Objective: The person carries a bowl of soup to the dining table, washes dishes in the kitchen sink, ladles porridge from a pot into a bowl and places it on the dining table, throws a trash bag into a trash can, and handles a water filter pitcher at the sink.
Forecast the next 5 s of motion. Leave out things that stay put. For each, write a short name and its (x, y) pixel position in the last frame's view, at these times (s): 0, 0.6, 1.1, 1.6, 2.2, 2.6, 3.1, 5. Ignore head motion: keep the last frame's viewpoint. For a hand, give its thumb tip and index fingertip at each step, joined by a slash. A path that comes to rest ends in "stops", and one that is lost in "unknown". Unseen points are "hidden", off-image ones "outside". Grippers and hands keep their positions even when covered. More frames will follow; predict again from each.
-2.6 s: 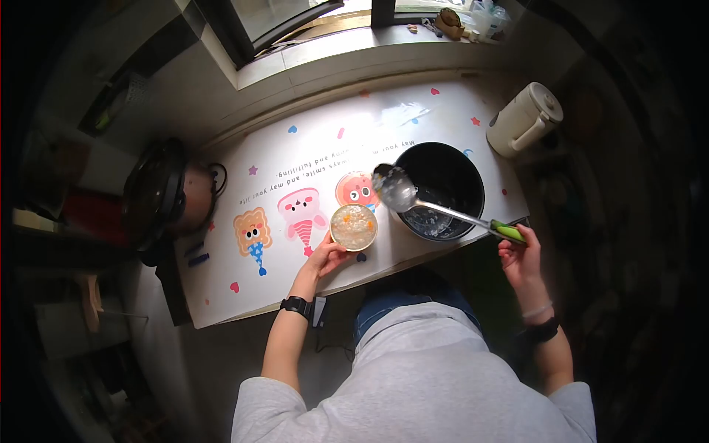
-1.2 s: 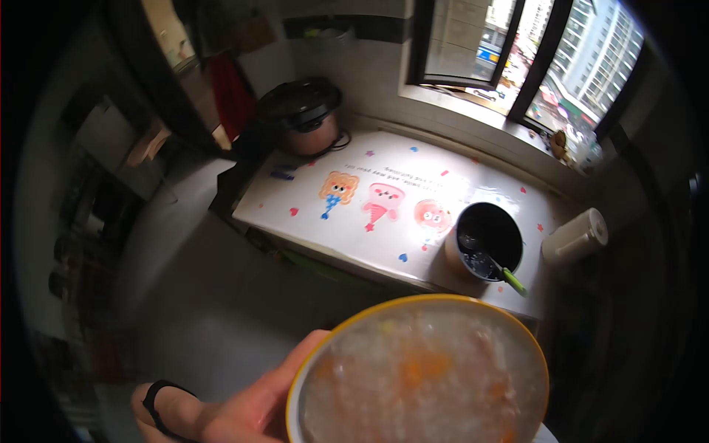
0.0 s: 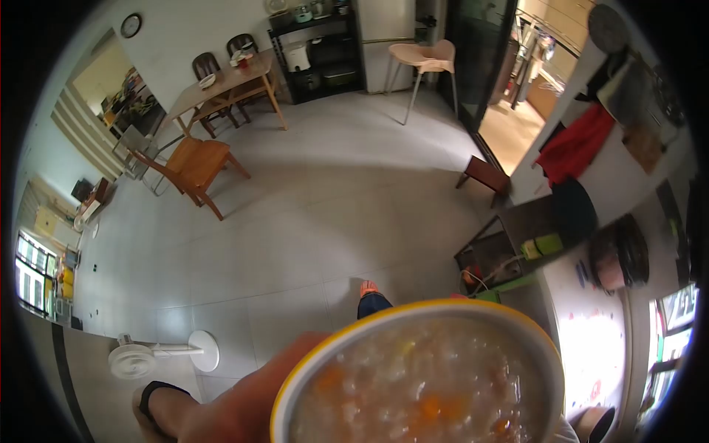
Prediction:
yellow-rimmed bowl of porridge: (419, 385) (236, 68) (224, 60) (227, 55) (228, 58) (230, 68) hidden hidden
left hand: (312, 430)/(360, 351) (208, 75)/(228, 76) (217, 65)/(225, 64) (223, 58)/(227, 59) (226, 60)/(228, 60) (232, 70)/(235, 69) (301, 55)/(304, 57) unknown
right hand: (452, 300)/(451, 295) (337, 141)/(338, 146) (377, 170)/(382, 169) (328, 113)/(333, 114) (303, 93)/(306, 94) (257, 107)/(256, 110) (233, 131)/(235, 137) unknown

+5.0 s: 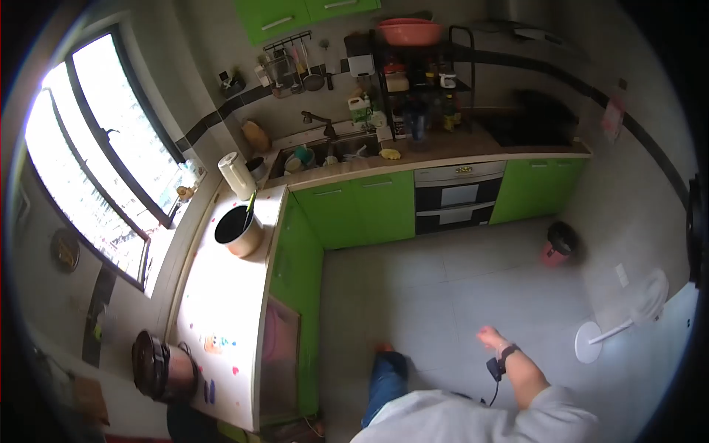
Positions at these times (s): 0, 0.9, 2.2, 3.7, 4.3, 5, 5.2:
dark blue water filter pitcher: (415, 117) (389, 84) (347, 91) (359, 90) (402, 93) (421, 113) (422, 115)
dark metal swivel faucet: (318, 122) (318, 122) (330, 115) (337, 114) stops

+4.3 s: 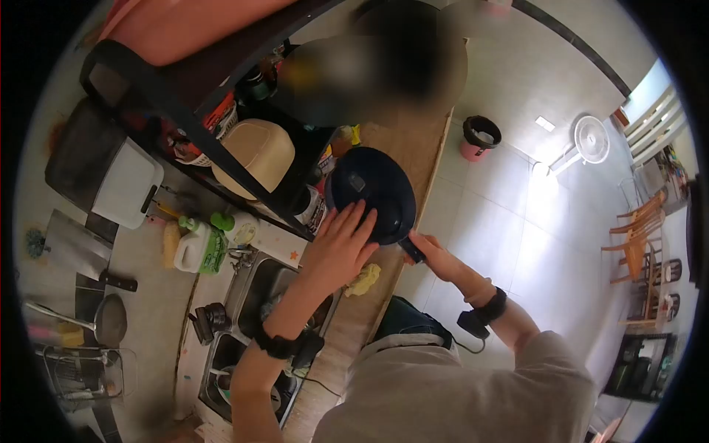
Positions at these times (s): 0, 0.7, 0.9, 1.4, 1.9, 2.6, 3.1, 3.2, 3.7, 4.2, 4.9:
dark blue water filter pitcher: (371, 199) (379, 182) stops
clear plastic bag of trash: hidden (300, 310) (299, 310) (295, 311) (278, 311) (385, 315) (556, 179) (558, 150) (514, 114) (492, 122) (485, 132)
left hand: (370, 244)/(370, 213) (285, 307)/(283, 306) (295, 303)/(291, 303) (272, 315)/(273, 316) (222, 326)/(226, 327) (341, 329)/(342, 329) (564, 128)/(561, 132) (562, 109)/(561, 111) (511, 94)/(511, 95) (492, 116)/(492, 118) (480, 121)/(479, 125)
right hand: (413, 231)/(406, 259) (420, 208)/(413, 210) (424, 194)/(425, 180) (398, 176)/(403, 148) (415, 166)/(417, 146) (550, 219)/(551, 209) (584, 206)/(583, 201) (592, 203)/(592, 200) (610, 212)/(609, 213) (588, 216)/(586, 224) (587, 180)/(588, 189)

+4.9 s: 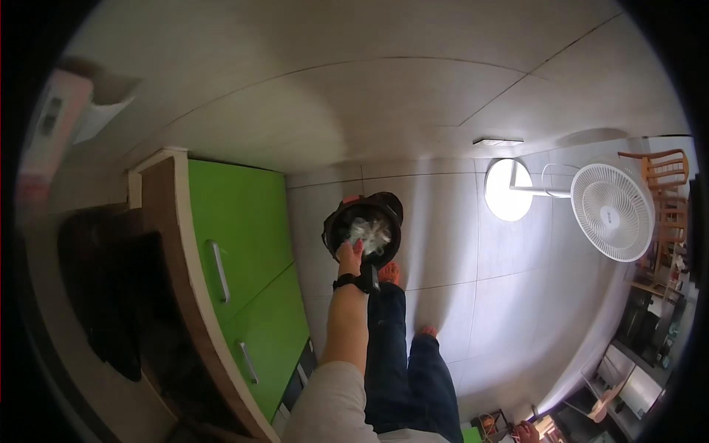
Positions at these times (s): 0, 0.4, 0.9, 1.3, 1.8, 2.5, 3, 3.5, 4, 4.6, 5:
small white scrap: hidden hidden hidden hidden outside outside outside (331, 397) hidden hidden hidden
left hand: (347, 241)/(348, 243) (331, 303)/(332, 303) (341, 442)/(342, 439) outside outside outside outside outside outside outside outside
right hand: (517, 425)/(521, 419) (530, 403)/(530, 397) (485, 379)/(485, 366) outside outside outside outside (340, 409)/(332, 401) outside outside outside

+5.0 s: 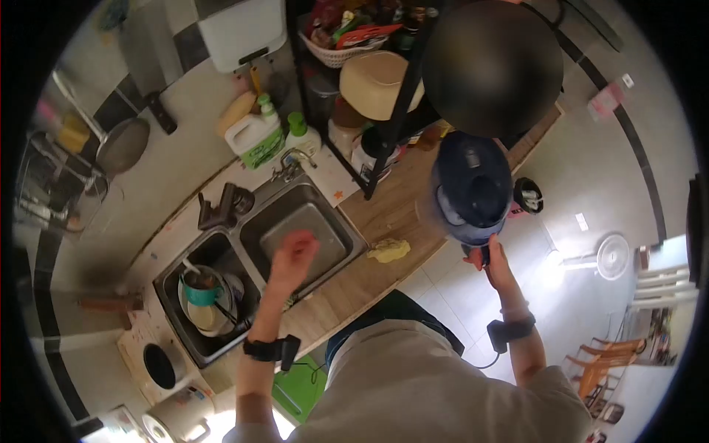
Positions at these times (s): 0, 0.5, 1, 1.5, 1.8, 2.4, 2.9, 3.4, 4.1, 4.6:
dark blue water filter pitcher: (470, 188) (374, 256) (333, 284) (329, 285) (332, 285) (329, 288) (320, 287) (326, 287) (334, 292) (336, 291)
left hand: (314, 244)/(309, 234) (361, 222)/(347, 201) (290, 246)/(295, 251) (286, 252)/(284, 248) (297, 256)/(287, 241) (267, 252)/(289, 245) (263, 249)/(293, 244) (276, 245)/(300, 243) (282, 250)/(302, 247) (291, 264)/(290, 257)
right hand: (498, 233)/(480, 261) (426, 296)/(427, 311) (380, 304)/(377, 311) (350, 289)/(354, 249) (352, 283)/(356, 248) (322, 292)/(323, 244) (317, 323)/(296, 265) (312, 316)/(297, 259) (309, 299)/(308, 249) (337, 302)/(340, 246)

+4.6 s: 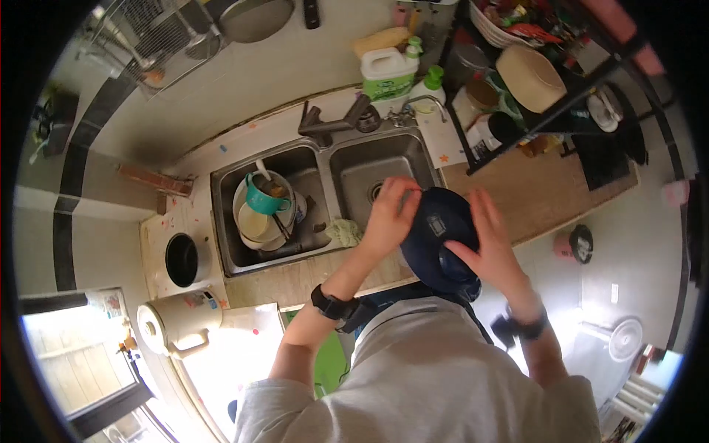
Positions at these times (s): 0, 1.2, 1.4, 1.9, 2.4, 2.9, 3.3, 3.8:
dark blue water filter pitcher: (441, 240) (441, 244) (441, 243) (450, 246) (443, 246) (444, 241) (442, 233) (412, 166)
left hand: (415, 195)/(416, 188) (417, 195)/(413, 189) (417, 196)/(412, 191) (442, 225)/(420, 184) (434, 218)/(411, 187) (450, 223)/(429, 179) (486, 260)/(490, 215) (291, 121)/(286, 121)
right hand: (450, 249)/(474, 196) (454, 301)/(454, 257) (453, 297)/(453, 256) (455, 304)/(471, 245) (439, 273)/(452, 227) (474, 274)/(460, 294) (472, 271)/(462, 289) (445, 208)/(437, 221)

